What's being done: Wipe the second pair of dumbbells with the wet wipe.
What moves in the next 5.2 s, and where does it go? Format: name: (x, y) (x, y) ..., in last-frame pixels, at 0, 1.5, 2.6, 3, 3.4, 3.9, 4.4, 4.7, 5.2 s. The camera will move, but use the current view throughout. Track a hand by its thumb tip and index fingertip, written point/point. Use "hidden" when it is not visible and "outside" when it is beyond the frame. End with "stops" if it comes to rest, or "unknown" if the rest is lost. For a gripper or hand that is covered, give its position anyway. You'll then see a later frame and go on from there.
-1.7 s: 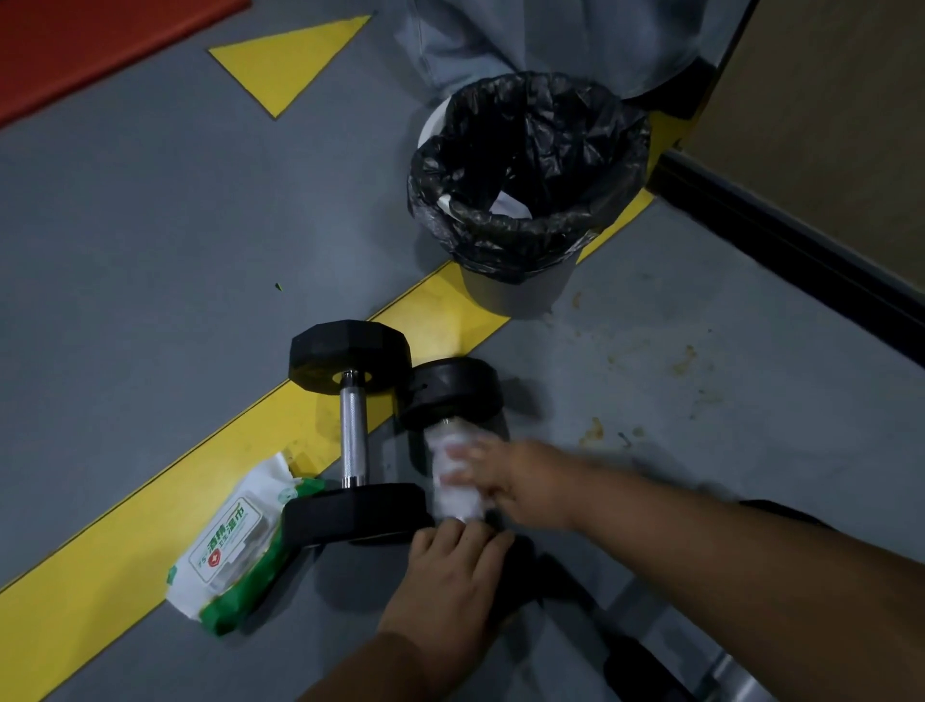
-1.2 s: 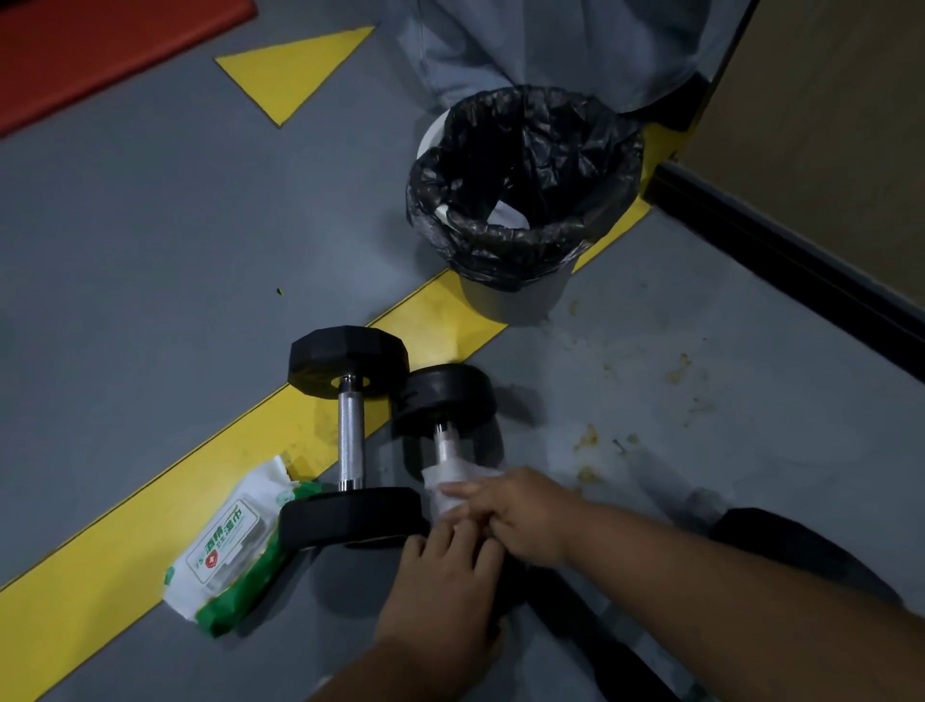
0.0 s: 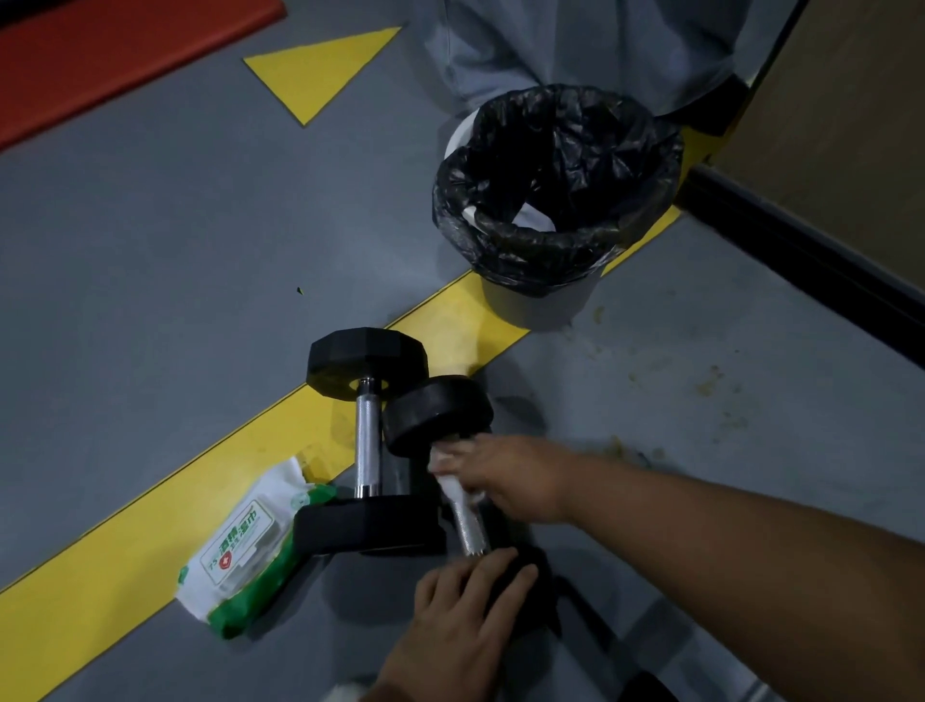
white wet wipe: (448, 470) (464, 468) (471, 472) (474, 473) (464, 516) (484, 471) (478, 496) (447, 483) (454, 496)
round-headed black dumbbell: (464, 510) (474, 501) (456, 500) (454, 499) (470, 497) (471, 491) (465, 489) (461, 496) (459, 496)
left hand: (500, 632)/(528, 573) (527, 604)/(539, 556) (539, 642)/(525, 568) (532, 647)/(523, 577) (544, 559)/(533, 523) (504, 583)/(512, 565) (510, 600)/(504, 583) (510, 625)/(503, 586) (508, 602)/(498, 612)
right hand: (486, 490)/(461, 488) (466, 454)/(469, 465) unknown

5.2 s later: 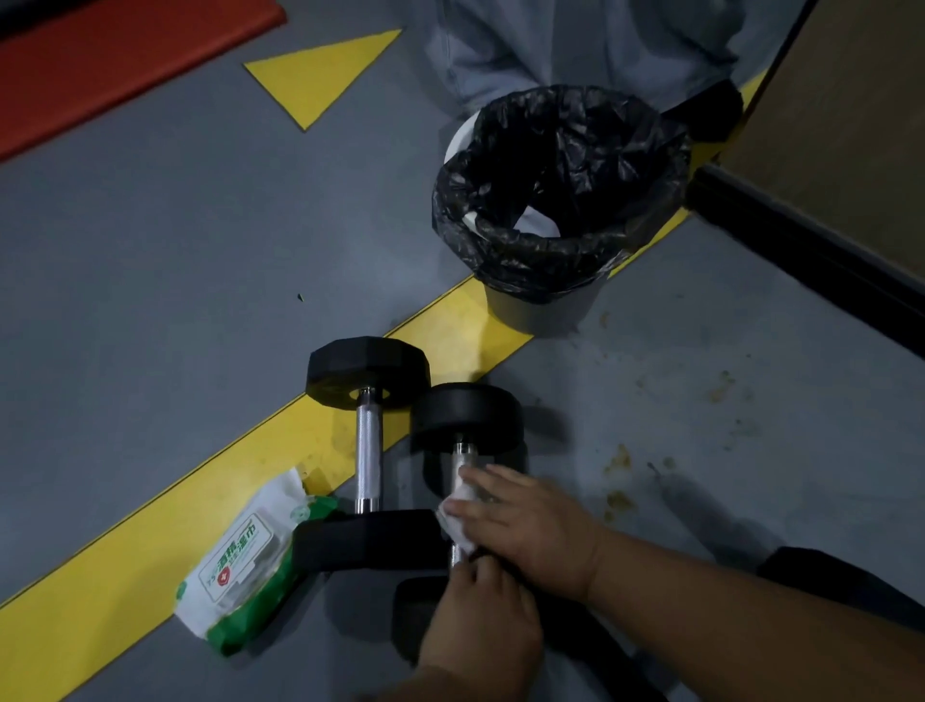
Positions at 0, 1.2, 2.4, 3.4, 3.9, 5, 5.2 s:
white wet wipe: (458, 510) (456, 488) (446, 540) (446, 540) (465, 537) outside outside
round-headed black dumbbell: (462, 510) (460, 519) (448, 528) (442, 528) (441, 526) (563, 526) (563, 526)
left hand: (514, 622)/(504, 630) (528, 613)/(508, 622) (500, 627)/(510, 617) (492, 632)/(497, 616) (486, 669)/(495, 615) outside outside
right hand: (476, 526)/(466, 524) (475, 532)/(443, 517) (474, 573)/(437, 540) (470, 574)/(432, 552) (500, 558)/(469, 534) outside outside

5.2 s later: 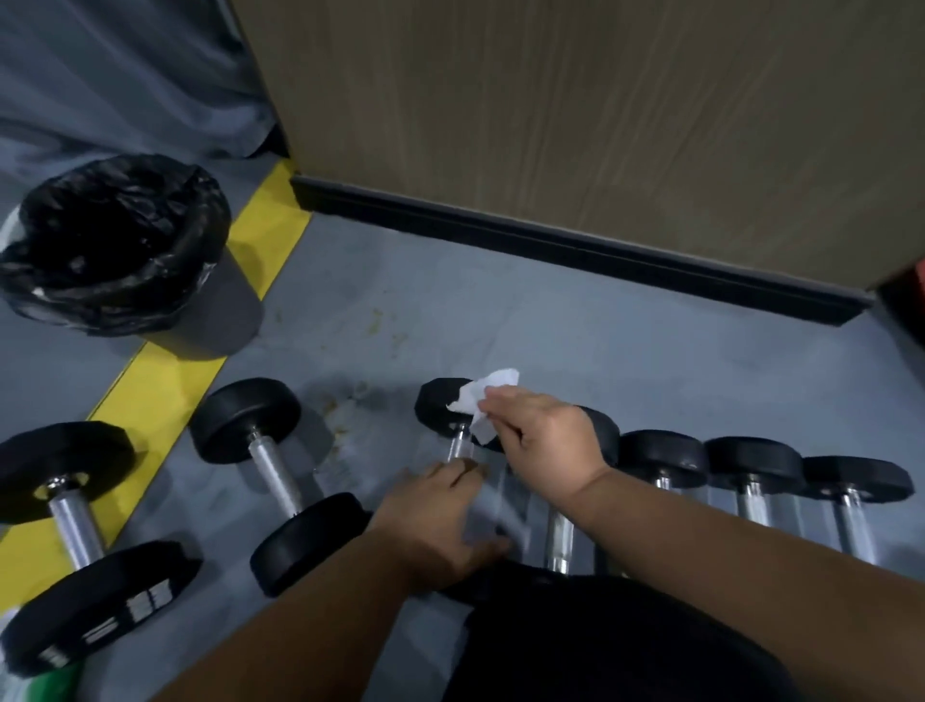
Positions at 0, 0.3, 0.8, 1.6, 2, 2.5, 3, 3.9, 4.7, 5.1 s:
white wet wipe: (486, 398) (458, 412) (449, 448) (450, 465) (450, 460) (450, 470) (447, 469) (446, 459) (417, 465) (240, 449)
round-headed black dumbbell: (276, 476) (276, 476) (276, 476) (276, 476) (276, 476) (276, 476) (276, 476) (276, 476) (281, 486) (248, 511)
polygon-headed black dumbbell: (458, 470) (454, 474) (450, 477) (447, 483) (445, 484) (451, 482) (453, 486) (440, 483) stops
left hand: (509, 539)/(492, 462) (481, 601)/(475, 551) (478, 600)/(473, 563) (473, 609)/(483, 548) (485, 602)/(483, 548) (480, 609)/(483, 550) (483, 619)/(477, 554) (343, 449)/(307, 463) (290, 461)/(286, 468) (260, 486)/(258, 485)
right hand: (500, 410)/(485, 403) (455, 445)/(443, 450) (461, 469)/(451, 470) (469, 514)/(434, 494) (462, 492)/(441, 473) (444, 514)/(431, 491) (448, 522)/(427, 492) (463, 484)/(440, 481) (409, 488)/(382, 478) (277, 438)/(255, 439)

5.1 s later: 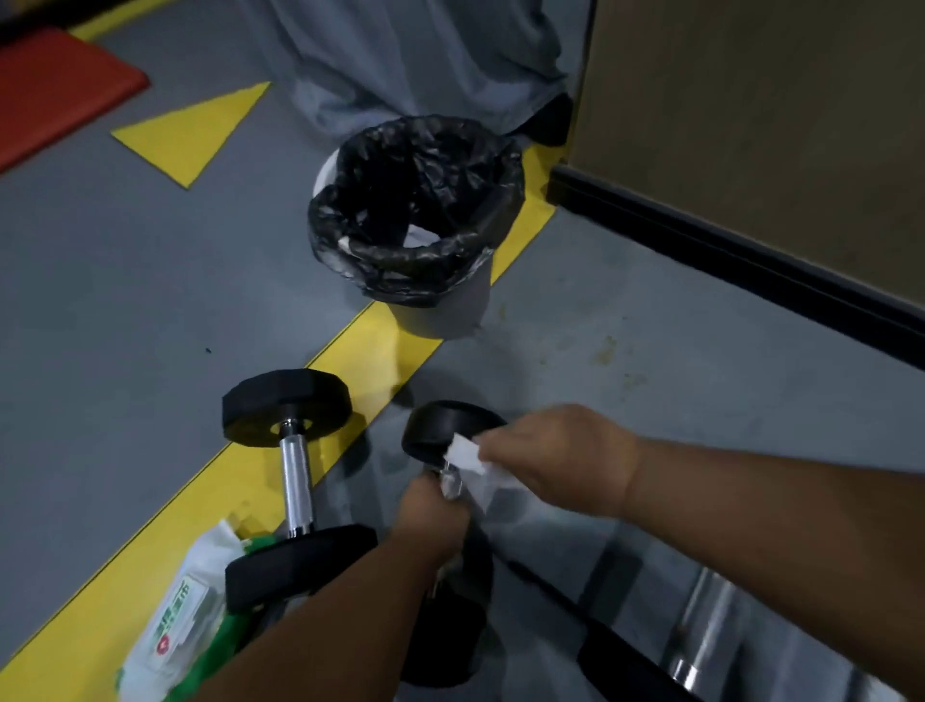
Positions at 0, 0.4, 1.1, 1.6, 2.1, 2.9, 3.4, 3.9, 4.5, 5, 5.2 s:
white wet wipe: (477, 469) (489, 474) (511, 484) (709, 575) (685, 560) (645, 536) (691, 539) (654, 565) (636, 533) (638, 524) (641, 575)
round-headed black dumbbell: (445, 524) (432, 517) (409, 505) stops
polygon-headed black dumbbell: (704, 620) (704, 620) (704, 620) (695, 608) (696, 596) (679, 582) (651, 561) stops

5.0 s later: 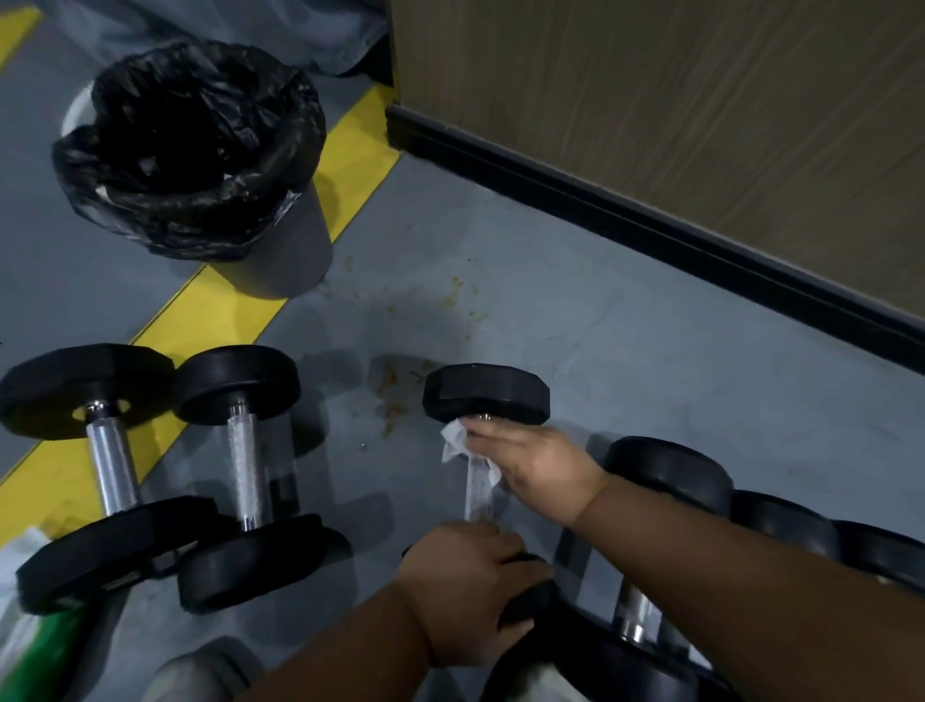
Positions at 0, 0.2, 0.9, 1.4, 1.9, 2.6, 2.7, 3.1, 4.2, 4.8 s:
white wet wipe: (465, 444) (466, 488) (471, 470) (466, 458) (468, 452) (470, 450) (469, 442) (445, 469) (426, 457) (452, 446)
polygon-headed black dumbbell: (480, 478) (480, 474) (477, 475) (478, 474) (478, 477) (479, 479) (479, 479) (453, 479) (441, 472) (444, 472)
left hand: (537, 621)/(554, 579) (537, 622)/(556, 577) (533, 619)/(555, 579) (538, 613)/(556, 580) (519, 625)/(538, 554) (527, 603)/(535, 556) (540, 597)/(539, 551) (495, 620)/(505, 561) (487, 619)/(493, 557) (494, 609)/(499, 577)
right hand: (503, 458)/(465, 434) (490, 506)/(484, 507) (470, 467)/(483, 474) (473, 459)/(468, 457) (475, 456)/(476, 451) (481, 450)/(478, 445) (481, 441)/(478, 440) (455, 463)/(456, 465) (463, 459)/(450, 453) (484, 459)/(463, 458)

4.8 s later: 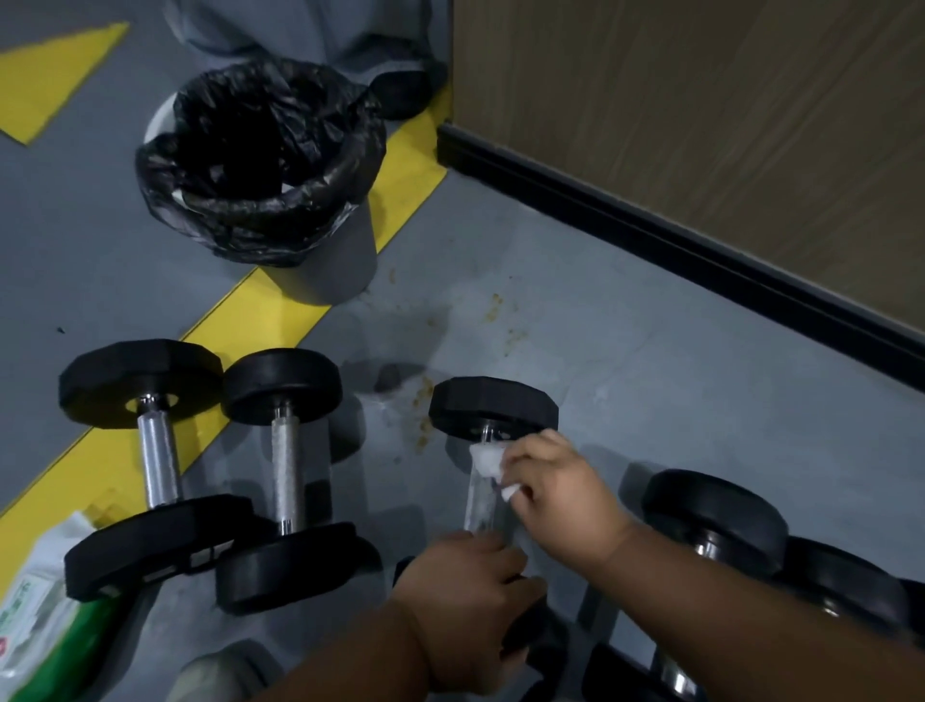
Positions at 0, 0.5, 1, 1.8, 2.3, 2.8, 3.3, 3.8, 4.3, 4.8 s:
white wet wipe: (491, 465) (481, 464) (479, 448) (430, 495) (411, 506) (417, 497) (423, 487) (454, 449) (444, 472) (439, 470)
polygon-headed black dumbbell: (483, 491) (479, 490) (480, 489) (455, 489) (446, 484) (440, 483) stops
left hand: (531, 640)/(535, 606) (540, 631)/(536, 608) (533, 629)/(533, 605) (475, 632)/(493, 565) (484, 648)/(493, 578) (493, 598)/(496, 579) (490, 601)/(493, 578) stops
right hand: (523, 481)/(502, 478) (499, 513)/(483, 499) (501, 475)/(488, 476) (483, 532)/(442, 511) (461, 545)/(427, 523) (486, 492)/(430, 483) (451, 478)/(440, 481) (455, 455)/(450, 444) (444, 504)/(457, 484) (451, 497)/(433, 483)

